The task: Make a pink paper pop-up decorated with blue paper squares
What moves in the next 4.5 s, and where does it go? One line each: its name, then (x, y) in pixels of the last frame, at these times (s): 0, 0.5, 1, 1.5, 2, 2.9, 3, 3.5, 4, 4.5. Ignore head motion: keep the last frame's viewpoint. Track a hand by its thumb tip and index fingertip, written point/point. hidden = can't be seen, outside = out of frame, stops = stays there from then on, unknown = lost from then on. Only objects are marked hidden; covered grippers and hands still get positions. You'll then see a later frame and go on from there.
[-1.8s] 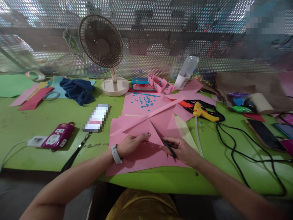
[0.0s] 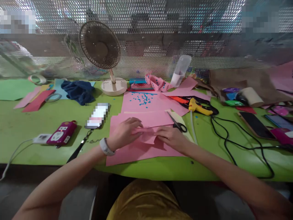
left hand: (143, 133)/(143, 130) (142, 129)/(143, 128) (142, 128)/(142, 128) (141, 128)/(142, 128) (141, 130)/(145, 128) (141, 132)/(142, 132) (141, 132)/(142, 132) (141, 132)/(143, 131) (143, 134)/(146, 132) (147, 140)/(150, 135)
right hand: (157, 136)/(153, 136) (154, 127)/(155, 124) (153, 131)/(151, 130) stops

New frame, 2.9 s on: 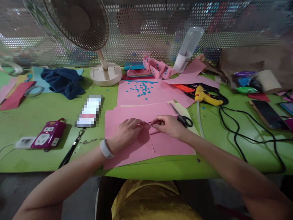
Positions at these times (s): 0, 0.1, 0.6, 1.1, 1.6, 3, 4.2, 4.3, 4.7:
left hand: (141, 129)/(142, 129) (141, 129)/(142, 129) (141, 129)/(143, 128) (143, 132)/(147, 128) (148, 139)/(151, 132) (147, 140)/(151, 131) (156, 136)/(145, 142) (154, 136)/(143, 142) (152, 137)/(141, 143)
right hand: (153, 126)/(151, 126) (153, 126)/(151, 125) (153, 126)/(151, 125) (154, 126)/(151, 125) (154, 127)/(151, 126) (164, 150)/(162, 130) (154, 134)/(163, 135) (154, 135)/(163, 134) (153, 138)/(163, 134)

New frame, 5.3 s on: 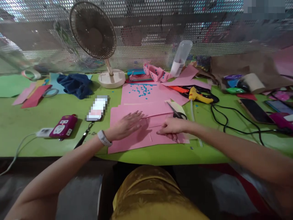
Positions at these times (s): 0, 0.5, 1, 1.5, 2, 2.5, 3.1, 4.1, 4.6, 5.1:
left hand: (142, 127)/(145, 117) (143, 141)/(145, 119) (143, 135)/(145, 118) (141, 137)/(148, 128) (141, 130)/(143, 126) (138, 128)/(146, 123) (138, 127)/(147, 121) (143, 135)/(149, 122) stops
right hand: (156, 135)/(167, 135) (147, 137)/(157, 139) (146, 125)/(148, 128) (145, 123)/(148, 125) (148, 121)/(148, 123) (152, 122)/(150, 122) (153, 124)/(150, 123) (158, 124)/(151, 123) stops

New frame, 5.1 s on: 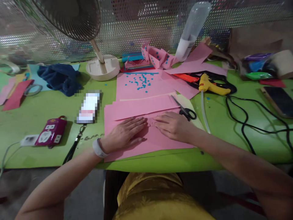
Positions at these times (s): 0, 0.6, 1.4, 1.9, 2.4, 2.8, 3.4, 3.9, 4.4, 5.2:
left hand: (144, 141)/(149, 123) (144, 141)/(150, 125) (141, 146)/(149, 125) (141, 126)/(132, 133) (150, 127)/(140, 140) (147, 129)/(135, 139) (142, 129)/(129, 138) (145, 126)/(131, 139) (141, 117)/(137, 120) (143, 124)/(148, 119)
right hand: (159, 127)/(152, 124) (158, 129)/(150, 126) (157, 132)/(149, 128) (157, 131)/(149, 129) (157, 131)/(150, 130) (158, 131)/(149, 129) (156, 124)/(155, 122) (146, 130)/(158, 132) (157, 126)/(155, 122) (163, 123)/(157, 123)

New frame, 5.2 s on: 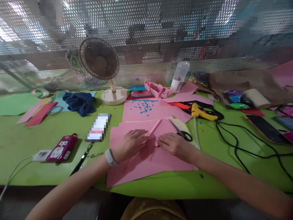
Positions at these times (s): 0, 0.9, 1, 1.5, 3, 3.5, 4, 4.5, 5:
folded pink paper sheet with slit: (152, 137) (155, 144) stops
left hand: (146, 144)/(150, 139) (149, 153)/(156, 142) (150, 155)/(157, 143) (151, 157)/(156, 144) (152, 156)/(157, 143) (154, 160)/(159, 143) (160, 167)/(161, 142) (161, 164)/(162, 142) (162, 164)/(162, 143)
right hand: (163, 143)/(158, 143) (167, 142)/(161, 143) (167, 142)/(161, 142) (162, 142)/(161, 142) (161, 138)/(163, 140) (162, 138)/(163, 140) (162, 138)/(163, 139) (161, 137)/(162, 137) (163, 138)/(167, 139)

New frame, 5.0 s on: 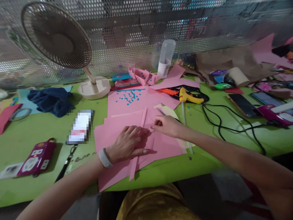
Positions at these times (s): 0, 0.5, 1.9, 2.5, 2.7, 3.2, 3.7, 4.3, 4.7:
folded pink paper sheet with slit: (146, 133) (146, 132) (146, 131) (146, 132) (146, 132) (140, 131) (138, 134) stops
left hand: (152, 155)/(151, 132) (151, 154)/(150, 131) (149, 134)/(138, 135) (142, 131)/(137, 134) (142, 134)/(135, 135) (123, 139)/(126, 140) (127, 134)/(132, 131) (130, 147)/(131, 147) (133, 145)/(135, 143)
right hand: (152, 127)/(156, 128) (151, 134)/(155, 134) (152, 132)/(156, 133) (151, 134)/(157, 135) (151, 133)/(157, 135) (152, 126)/(156, 128) (147, 130)/(146, 131) (143, 133)/(142, 133) (143, 133)/(143, 134)

